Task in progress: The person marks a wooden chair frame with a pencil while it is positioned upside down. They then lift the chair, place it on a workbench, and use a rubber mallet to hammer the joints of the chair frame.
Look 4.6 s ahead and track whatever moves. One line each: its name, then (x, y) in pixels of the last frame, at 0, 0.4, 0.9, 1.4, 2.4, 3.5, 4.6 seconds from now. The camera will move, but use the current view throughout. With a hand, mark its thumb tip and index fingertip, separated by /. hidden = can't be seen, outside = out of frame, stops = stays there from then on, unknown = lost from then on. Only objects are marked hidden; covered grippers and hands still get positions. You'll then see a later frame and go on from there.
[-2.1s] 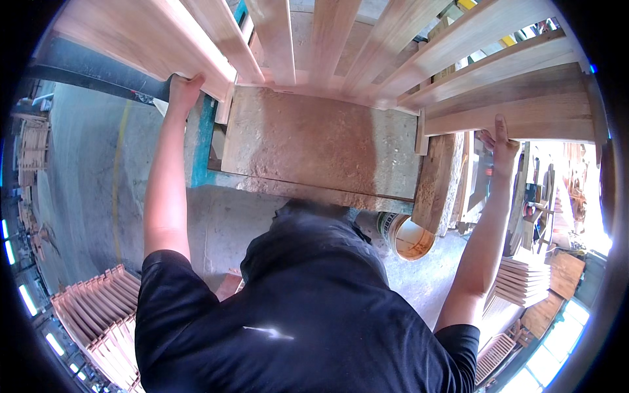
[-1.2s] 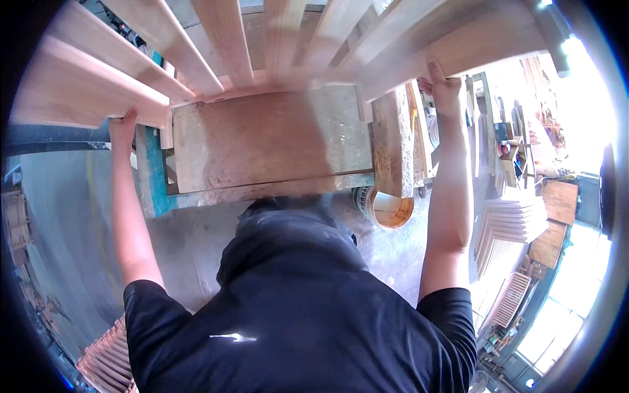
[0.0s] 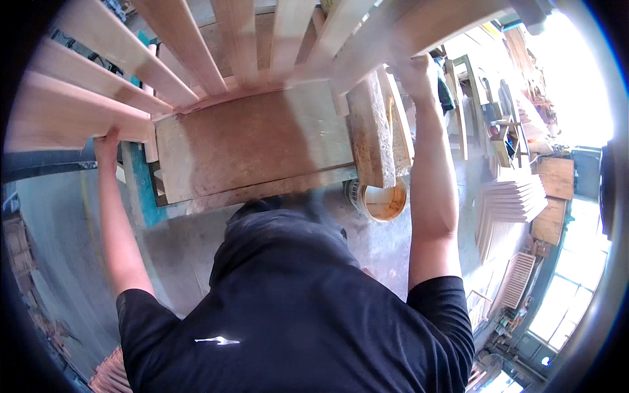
slatted wooden chair frame: (237, 37) (232, 35) (236, 41) (259, 37) (246, 42) (245, 41) (231, 41)
left hand: (116, 126)/(114, 122) (113, 126)/(111, 120) (195, 140)/(191, 137) (242, 26)/(211, 2) (261, 7)/(231, 3) (265, 7)/(229, 3) (265, 11)/(231, 7)

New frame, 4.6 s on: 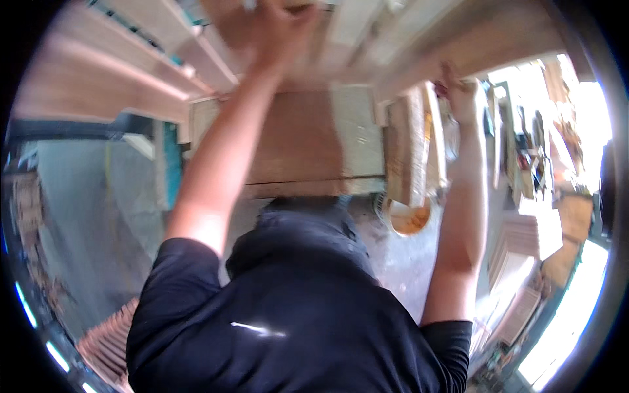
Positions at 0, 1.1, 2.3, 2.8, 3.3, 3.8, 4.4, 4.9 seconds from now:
slatted wooden chair frame: (285, 34) (260, 23) (261, 21) (299, 26) (279, 17) stops
small yellow-handled brush: (428, 128) (428, 128) (428, 128) (428, 128) (418, 142) (448, 147) (450, 140) (288, 137)
left hand: (324, 9)/outside (325, 4)/outside (321, 3)/outside (309, 29)/(282, 9) (165, 171)/(145, 172) (178, 169)/(161, 172) stops
right hand: (442, 65)/(438, 72) (451, 64)/(451, 66) (453, 63)/(451, 68) (444, 136)/(446, 131) (417, 158)/(421, 162) (446, 166)/(445, 165) (443, 157)/(445, 156) (295, 154)/(293, 155)

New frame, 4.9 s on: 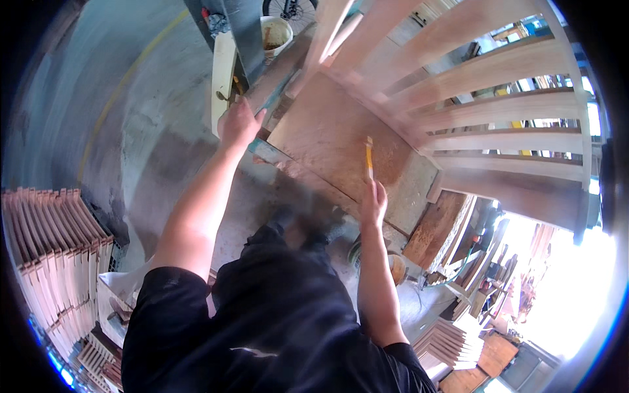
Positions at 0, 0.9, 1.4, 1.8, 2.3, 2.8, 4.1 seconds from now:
slatted wooden chair frame: (462, 77) (462, 77) (462, 77) (462, 77) (462, 77) (474, 82) (587, 101)
small yellow-handled brush: (370, 163) (351, 169) (443, 239) (469, 237) (464, 252) hidden hidden
left hand: (262, 109)/(242, 103) (260, 110)/(241, 106) (262, 111)/(242, 107) (257, 108)/(238, 102) (255, 109)/(236, 92) (395, 123)/(399, 137) unknown
right hand: (373, 181)/(367, 180) (357, 185)/(349, 186) (434, 245)/(425, 247) (459, 244)/(452, 245) (454, 250)/(452, 251) (601, 189)/(601, 192) unknown

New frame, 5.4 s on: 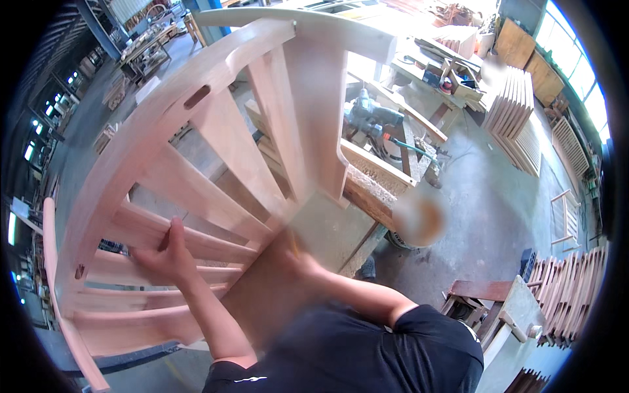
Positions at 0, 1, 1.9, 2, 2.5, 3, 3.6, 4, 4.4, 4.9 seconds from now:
slatted wooden chair frame: (201, 192) (197, 183) (197, 189) (196, 188) (163, 199) (165, 226) (171, 212) (166, 235) (183, 219) (184, 213)
small yellow-handled brush: (294, 243) (282, 46) (303, 73) (303, 77) (299, 76) outside (412, 103) (431, 134) (382, 126) (356, 116)
left hand: (169, 217)/(135, 226) (175, 217)/(143, 226) (174, 214)/(144, 227) (174, 217)/(142, 230) (175, 208)/(149, 212) (181, 211)/(156, 218) (188, 206)/(159, 209) (192, 337)/(165, 353) (182, 321)/(177, 329) (169, 311)/(180, 324)
right hand: (285, 255)/(286, 267) (293, 81)/(284, 82) (312, 104)/(305, 99) (312, 112)/(305, 107) (318, 116)/(309, 116) (366, 9)/outside outside (408, 135)/(404, 126) (359, 130)/(367, 117) (343, 130)/(349, 126)

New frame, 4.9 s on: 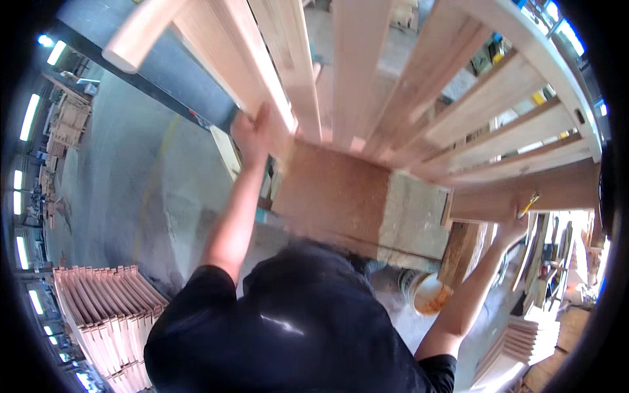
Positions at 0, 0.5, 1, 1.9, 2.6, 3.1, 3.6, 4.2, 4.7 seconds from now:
slatted wooden chair frame: (418, 84) (395, 110) (411, 120) (393, 112) (400, 108) (403, 102) (400, 103) stops
small yellow-handled brush: (528, 206) (524, 192) (516, 190) (516, 186) (527, 191) stops
left hand: (267, 105)/(257, 123) (262, 105)/(253, 110) (260, 104)/(254, 105) (260, 106)/(251, 107) (270, 112)/(260, 116) stops
right hand: (516, 199)/(517, 202) (506, 185)/(513, 193) (505, 186)/(507, 192) (505, 183)/(507, 194) (508, 185)/(511, 193) (513, 183)/(513, 204) stops

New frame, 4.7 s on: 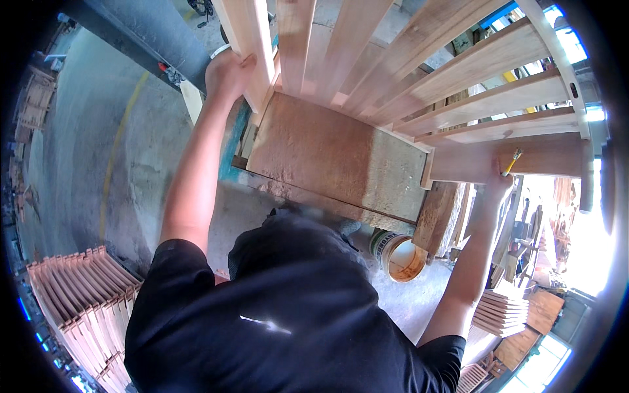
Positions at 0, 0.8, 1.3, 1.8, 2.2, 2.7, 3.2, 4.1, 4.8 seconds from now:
slatted wooden chair frame: (395, 59) (393, 59) (412, 79) (376, 60) (376, 59) (380, 40) (382, 36) (397, 48) (391, 41)
small yellow-handled brush: (511, 165) (511, 165) (503, 158) (498, 151) (500, 156) (498, 154) (495, 147) (487, 141) (488, 144)
left hand: (254, 56)/(240, 64) (256, 55)/(243, 62) (250, 54)/(240, 56) (243, 51)/(229, 53) (243, 54)/(230, 57) (233, 32)/(228, 24) (243, 34)/(229, 39) (235, 30)/(228, 31) (234, 31)/(230, 30)
right hand: (495, 155)/(492, 175) (494, 156)/(494, 171) (489, 153)/(491, 158) (487, 152)/(487, 164) (488, 155)/(490, 163) (486, 156)/(487, 163) (486, 148)/(487, 164) (482, 147)/(483, 160) (482, 147)/(483, 158)

